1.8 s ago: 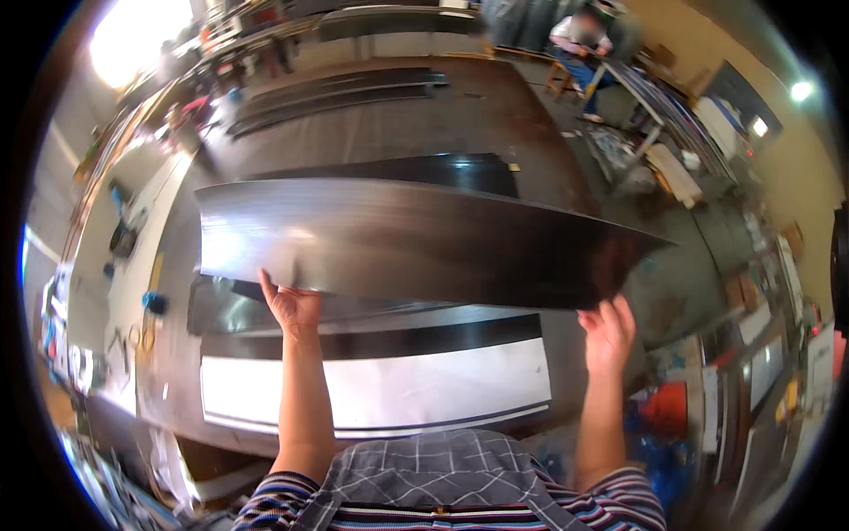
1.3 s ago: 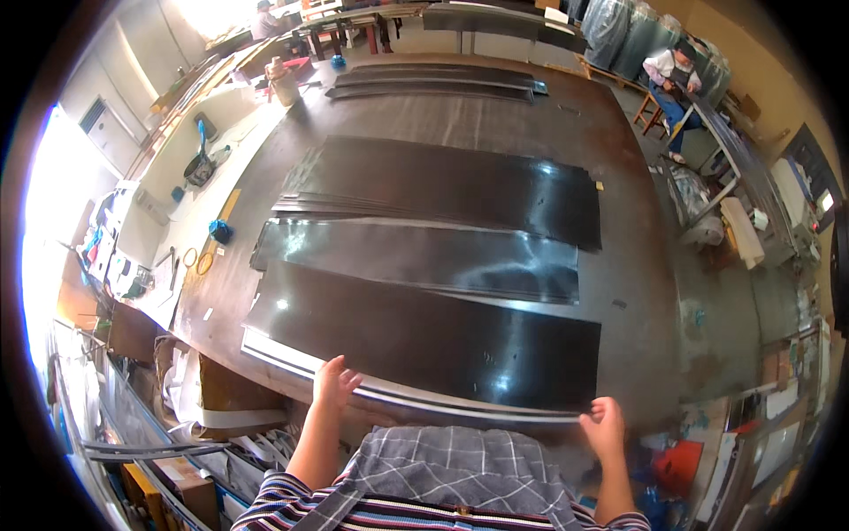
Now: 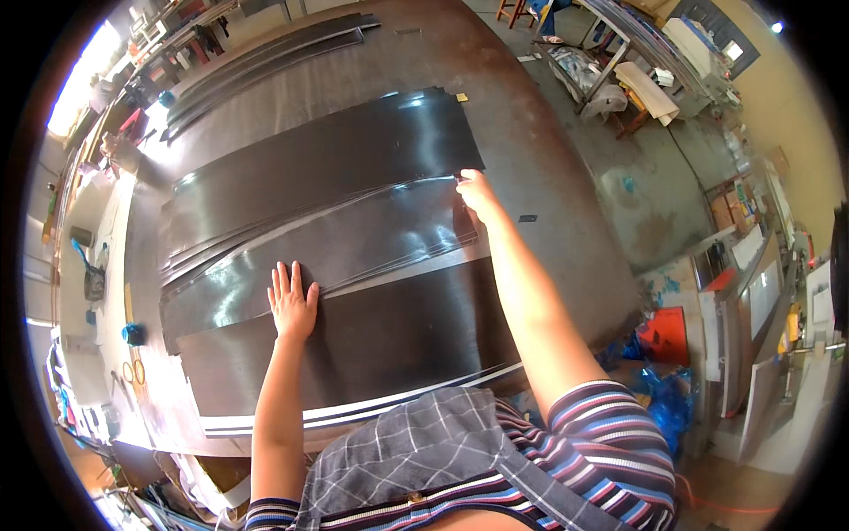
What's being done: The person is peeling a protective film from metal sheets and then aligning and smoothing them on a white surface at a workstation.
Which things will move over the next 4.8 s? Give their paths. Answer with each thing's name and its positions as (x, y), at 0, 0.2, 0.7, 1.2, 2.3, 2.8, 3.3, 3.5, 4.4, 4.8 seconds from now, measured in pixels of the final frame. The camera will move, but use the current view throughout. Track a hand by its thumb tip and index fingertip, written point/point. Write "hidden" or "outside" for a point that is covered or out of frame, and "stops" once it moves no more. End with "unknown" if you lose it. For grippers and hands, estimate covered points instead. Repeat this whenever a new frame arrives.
black sheet with white backing: (321, 252) (333, 249) (337, 245) (337, 247) (208, 335) (274, 376) (276, 368) (292, 355) (277, 361) (277, 360)
left hand: (315, 285)/(294, 262) (333, 288)/(315, 261) (333, 289)/(314, 261) (333, 295)/(311, 268) (263, 303)/(233, 308) (221, 365)/(237, 344) (245, 367)/(245, 358) (259, 380)/(241, 379) (267, 377)/(233, 377) (262, 377)/(232, 378)
right hand: (459, 186)/(463, 174) (475, 180)/(477, 178) (478, 184)/(478, 177) (479, 171)/(477, 174) (502, 293)/(489, 281) (562, 309)/(571, 276) (411, 301)/(417, 295) (414, 291)/(417, 287) (399, 291)/(393, 286) (396, 289)/(390, 283)

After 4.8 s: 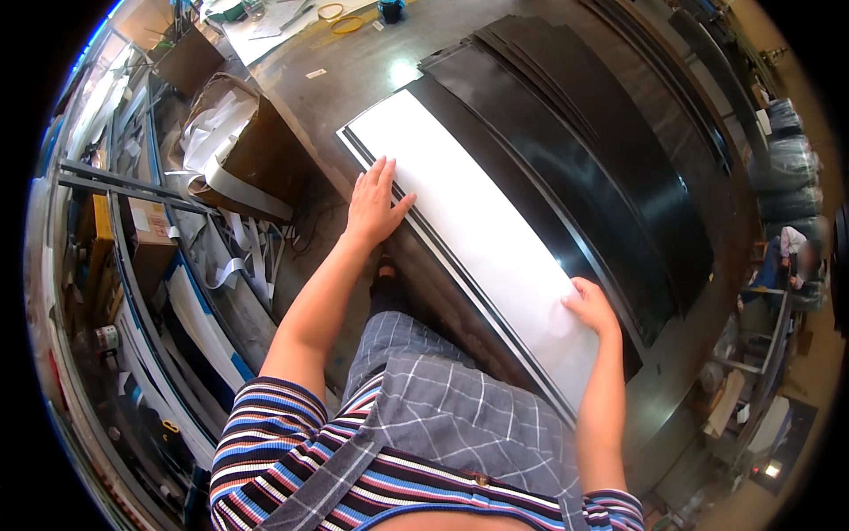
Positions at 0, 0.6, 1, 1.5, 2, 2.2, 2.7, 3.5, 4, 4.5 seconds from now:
black sheet with white backing: (475, 223) (473, 220) (472, 220) (471, 218) (472, 218) (472, 219) (470, 219) (483, 250) (490, 262) (482, 280)
left hand: (410, 196)/(388, 158) (391, 183)/(386, 154) (390, 181)/(385, 154) (386, 180)/(382, 154) (369, 153)/(371, 136) (370, 157)/(370, 139) (372, 155)/(370, 139) (369, 154)/(359, 135) (444, 213)/(455, 193) (526, 338)/(554, 319)
right hand: (565, 301)/(563, 291) (564, 296)/(561, 286) (564, 294)/(561, 286) (562, 294)/(559, 286) (561, 293)/(558, 286) (561, 294)/(559, 287) (560, 294)/(559, 288) (579, 329)/(587, 329) (581, 336)/(592, 337) (583, 321)/(601, 316)

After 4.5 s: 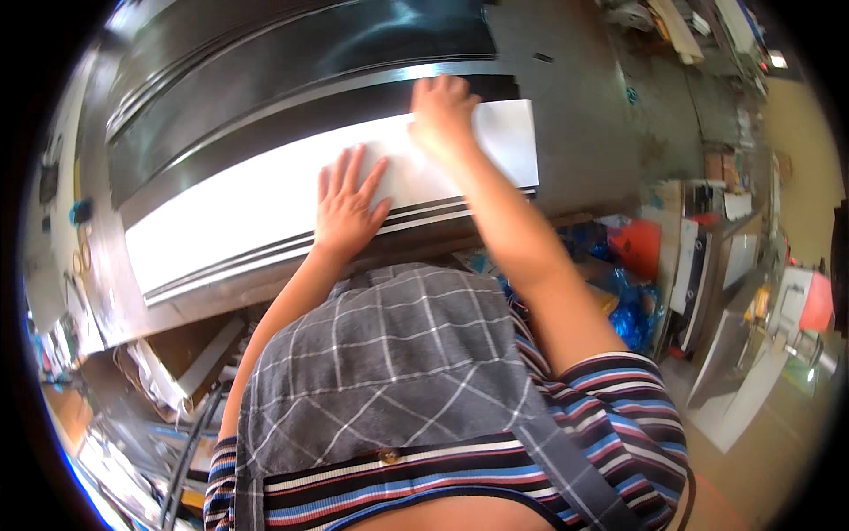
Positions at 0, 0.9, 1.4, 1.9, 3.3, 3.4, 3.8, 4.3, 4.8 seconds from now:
wide glossy black sheet: (225, 27) (225, 27) (225, 27) outside (339, 167) (339, 184) stops
black sheet with white backing: (292, 64) (292, 64) (292, 64) (292, 64) (292, 64) (292, 64) (318, 63) (306, 72) (327, 110)
left hand: (386, 200)/(381, 158) (188, 218)/(159, 223) (164, 237)/(140, 243) (253, 161)/(224, 142) (212, 264)/(183, 273) (238, 219)/(201, 212) (303, 95)/(283, 69) (304, 116)/(280, 86) (145, 185)/(172, 147)
right hand: (417, 116)/(429, 91) (508, 156)/(538, 130) (541, 154)/(571, 133) (549, 9)/(544, 26) (562, 150)/(571, 148) (543, 100)/(551, 93) (501, 26)/(519, 13) (518, 7)/(513, 2) (648, 189)/(642, 184)

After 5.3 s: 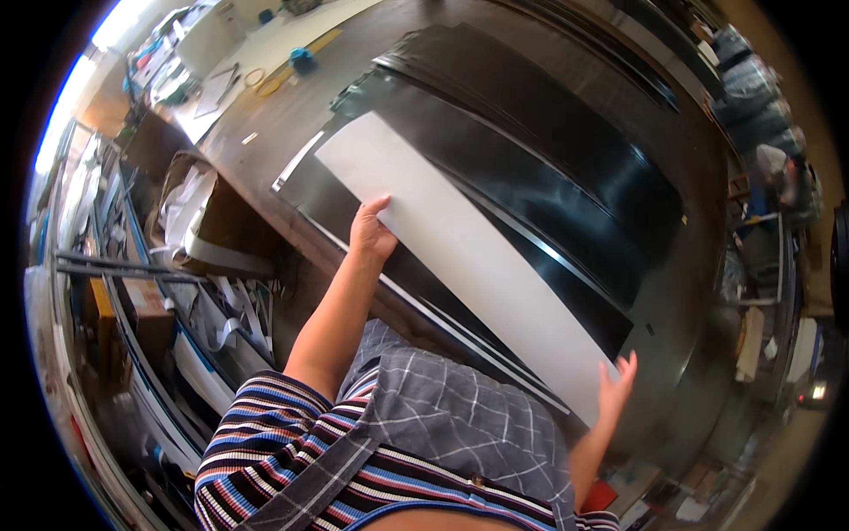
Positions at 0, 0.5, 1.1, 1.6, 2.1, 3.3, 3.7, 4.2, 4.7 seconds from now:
black sheet with white backing: (467, 250) (458, 244) (445, 236) (439, 229) (436, 231) (442, 227) (453, 232) (468, 257) (478, 266)
left hand: (383, 197)/(389, 193) (380, 234)/(363, 212) (384, 230)/(361, 199) (380, 230)/(358, 201) (376, 233)/(356, 203) (350, 217)/(344, 190) (350, 212)/(346, 188) (339, 209)/(336, 186) (436, 257)/(445, 233)
right hand: (599, 369)/(632, 353) (557, 296)/(561, 296) (546, 280)/(543, 274) (536, 274)/(534, 269) (536, 275)/(532, 270) (533, 273)/(530, 270) (534, 274)/(535, 271) (577, 313)/(588, 313) (569, 307)/(582, 305)

